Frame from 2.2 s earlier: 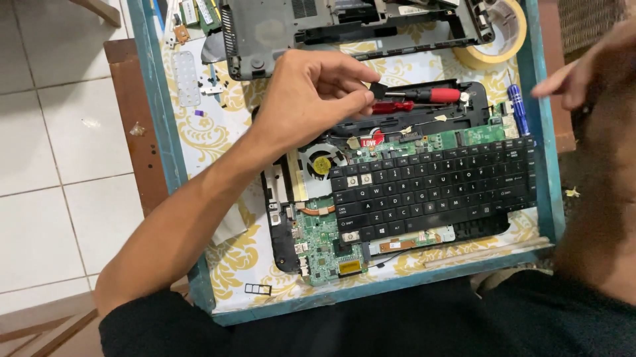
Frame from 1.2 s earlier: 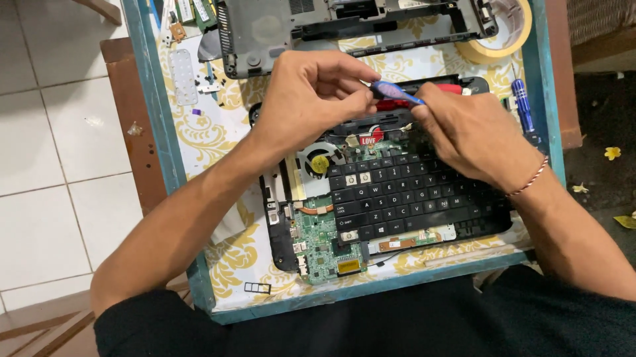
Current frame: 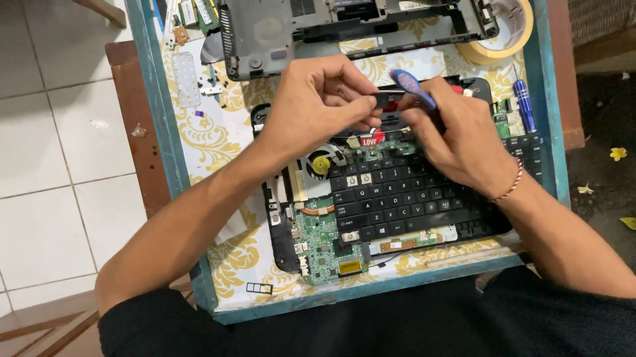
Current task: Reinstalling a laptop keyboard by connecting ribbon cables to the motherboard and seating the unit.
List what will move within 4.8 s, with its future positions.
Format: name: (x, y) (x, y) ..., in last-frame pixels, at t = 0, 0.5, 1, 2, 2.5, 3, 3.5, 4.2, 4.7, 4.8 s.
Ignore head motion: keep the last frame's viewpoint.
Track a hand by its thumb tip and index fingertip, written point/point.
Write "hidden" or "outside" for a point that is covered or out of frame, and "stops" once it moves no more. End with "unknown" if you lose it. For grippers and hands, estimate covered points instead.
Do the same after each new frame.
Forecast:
blue toothbrush: (427, 100) (437, 95) (414, 101) (423, 93) (425, 91) (423, 94) (455, 72) (456, 142) (478, 101) (479, 102)
small black keycap: (380, 100) (394, 111) (381, 91) (387, 79) (387, 83) (388, 89) (384, 84) (397, 112) (402, 108) (402, 109)
left hand: (382, 100)/(375, 98) (391, 118)/(393, 117) (378, 88)/(376, 87) (379, 84)/(393, 64) (385, 100)/(390, 61) (392, 111)/(388, 79) (389, 102)/(385, 73) (399, 121)/(407, 98) (395, 108)/(399, 110) (391, 108)/(397, 108)
right hand: (409, 109)/(411, 109) (401, 106)/(406, 114) (416, 110)/(422, 119) (421, 103)/(429, 114) (423, 105)/(421, 120) (422, 109)/(424, 122) (449, 88)/(447, 101) (402, 113)/(405, 103) (413, 103)/(409, 113) (412, 102)/(406, 113)

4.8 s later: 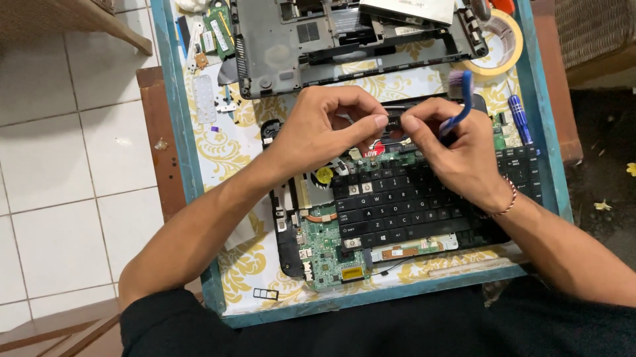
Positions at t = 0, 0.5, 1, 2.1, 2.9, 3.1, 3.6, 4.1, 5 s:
blue toothbrush: (463, 114) (445, 138) (435, 159) (399, 187) (411, 166) (414, 159) (418, 163) (415, 162) (414, 160)
small black keycap: (394, 121) (389, 130) (389, 140) (365, 181) hidden hidden hidden hidden hidden
left hand: (382, 119)/(388, 120) (379, 121)/(383, 130) (385, 138)/(380, 146) (360, 177)/(348, 172) (366, 188)/(348, 173) (369, 193)/(354, 171) (369, 178)/(360, 164) (374, 177)/(373, 174) (368, 170)/(377, 166)
right hand: (403, 115)/(398, 125) (390, 132)/(391, 115) (383, 143)/(380, 125) (381, 197)/(373, 177) (382, 177)/(382, 160) (393, 178)/(390, 154) (405, 166)/(404, 158) (394, 167)/(403, 156) (397, 164)/(402, 154)

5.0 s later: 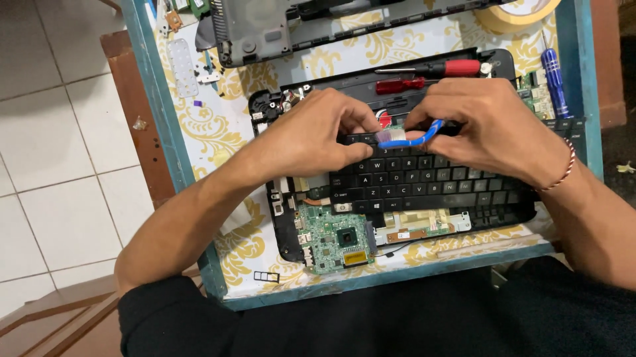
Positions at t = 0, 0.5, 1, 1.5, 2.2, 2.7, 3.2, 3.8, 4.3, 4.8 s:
blue toothbrush: (427, 137) (429, 134) (494, 55) (546, 29) (453, 125) (482, 79) (531, 35) (474, 83) (489, 88) (532, 41)
black laptop keyboard: (452, 169) (452, 171) (445, 169) (445, 169) (438, 172) (438, 172) (438, 172) (438, 172) (438, 172) (434, 166)
left hand: (373, 151)/(383, 145) (374, 151)/(383, 143) (376, 154)/(382, 132) (375, 154)/(381, 132) (330, 83)/(326, 92) (305, 51)/(292, 62) outside/(238, 8) (341, 93)/(334, 95) (340, 122)/(333, 127) (347, 147)/(335, 143)
right hand: (406, 142)/(413, 129) (406, 123)/(417, 129) (461, 44)/(473, 50) (489, 13)/(523, 30) (413, 104)/(417, 99) (452, 53)/(460, 67) (502, 20)/(490, 43) (431, 65)/(443, 65) (430, 76)/(438, 78) (476, 21)/(480, 42)

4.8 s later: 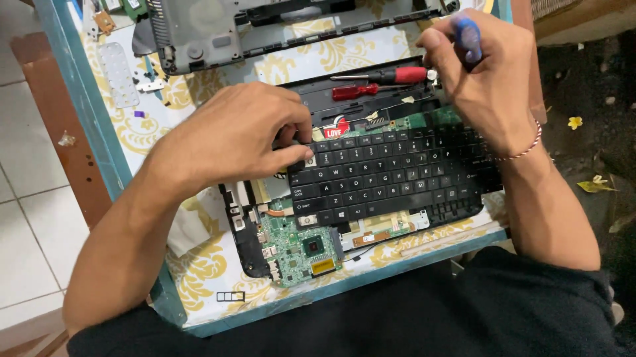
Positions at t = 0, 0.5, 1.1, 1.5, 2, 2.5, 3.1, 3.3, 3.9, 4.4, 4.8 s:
blue toothbrush: (472, 52) (452, 69) (473, 55) (418, 82) (391, 106) (383, 107) (383, 95) (384, 101) (412, 210) (414, 169) (397, 172)
small black keycap: hidden hidden hidden hidden hidden hidden hidden hidden (346, 127) (341, 124) (333, 133)
small red screwdriver: (367, 90) (367, 90) (367, 90) (367, 90) (367, 90) (367, 90) (339, 96) (338, 95) (350, 98) stops
red and black screwdriver: (388, 76) (388, 76) (388, 76) (388, 76) (388, 76) (388, 76) (359, 77) (361, 78) (385, 78) stops
left hand: (309, 155)/(297, 151) (305, 156)/(294, 151) (308, 157)/(289, 154) (309, 159)/(285, 151) (305, 155)/(280, 149) (299, 154)/(289, 152) (310, 151)/(291, 151) (314, 147)/(294, 148) (342, 135)/(337, 139) (332, 129)/(325, 141) (307, 129)/(299, 133)
right hand: (423, 31)/(427, 51) (405, 54)/(421, 70) (423, 36)/(423, 38) (406, 81)/(401, 64) (369, 94)/(366, 83) (367, 90)/(359, 90) (375, 94)/(368, 75) (372, 88)/(375, 80) (374, 130)/(356, 132) (342, 137)/(351, 114) (337, 148)/(335, 126)

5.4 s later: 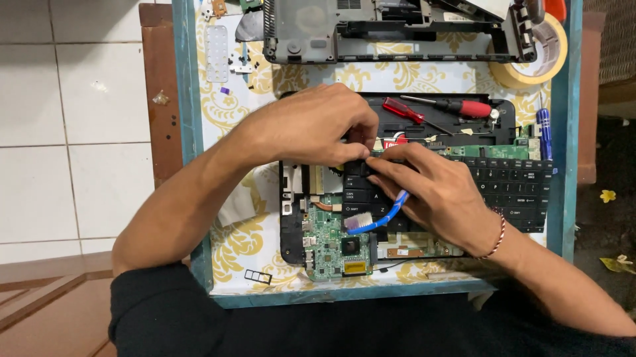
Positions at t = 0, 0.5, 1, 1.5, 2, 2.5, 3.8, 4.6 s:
blue toothbrush: (393, 213) (410, 231) (411, 250) (456, 194) (427, 177) (430, 177) (436, 166) (436, 159)
left hand: (364, 149)/(359, 149) (365, 161)/(357, 151) (366, 165)/(360, 149) (369, 165)/(364, 158) (375, 169)/(363, 161) (376, 173)/(356, 162) (372, 168)/(354, 162) (389, 171)/(365, 161)
right hand: (375, 182)/(369, 160) (376, 198)/(375, 181) (366, 215)/(384, 198) (411, 161)/(414, 149) (408, 156)/(411, 146) (412, 154)/(414, 146) (418, 146)/(421, 139) (422, 142)/(424, 131)

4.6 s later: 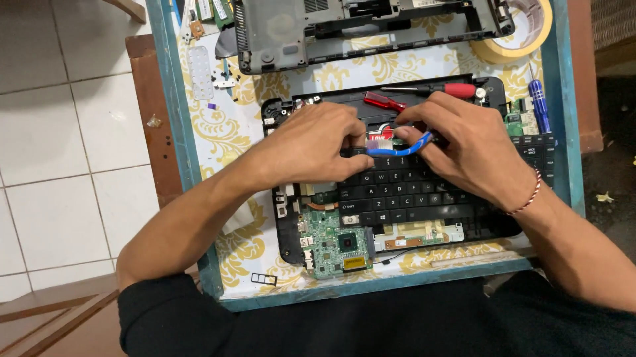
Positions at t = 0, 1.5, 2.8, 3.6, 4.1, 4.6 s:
blue toothbrush: (415, 148) (409, 151) (398, 144) (407, 143) (403, 143) (404, 149)
left hand: (373, 165)/(349, 158) (353, 159)/(355, 156) stops
right hand: (399, 133)/(401, 122) (413, 139)/(439, 137) (382, 195)/(411, 139) (399, 153)/(407, 139) (388, 170)/(403, 141) (393, 178)/(401, 142)

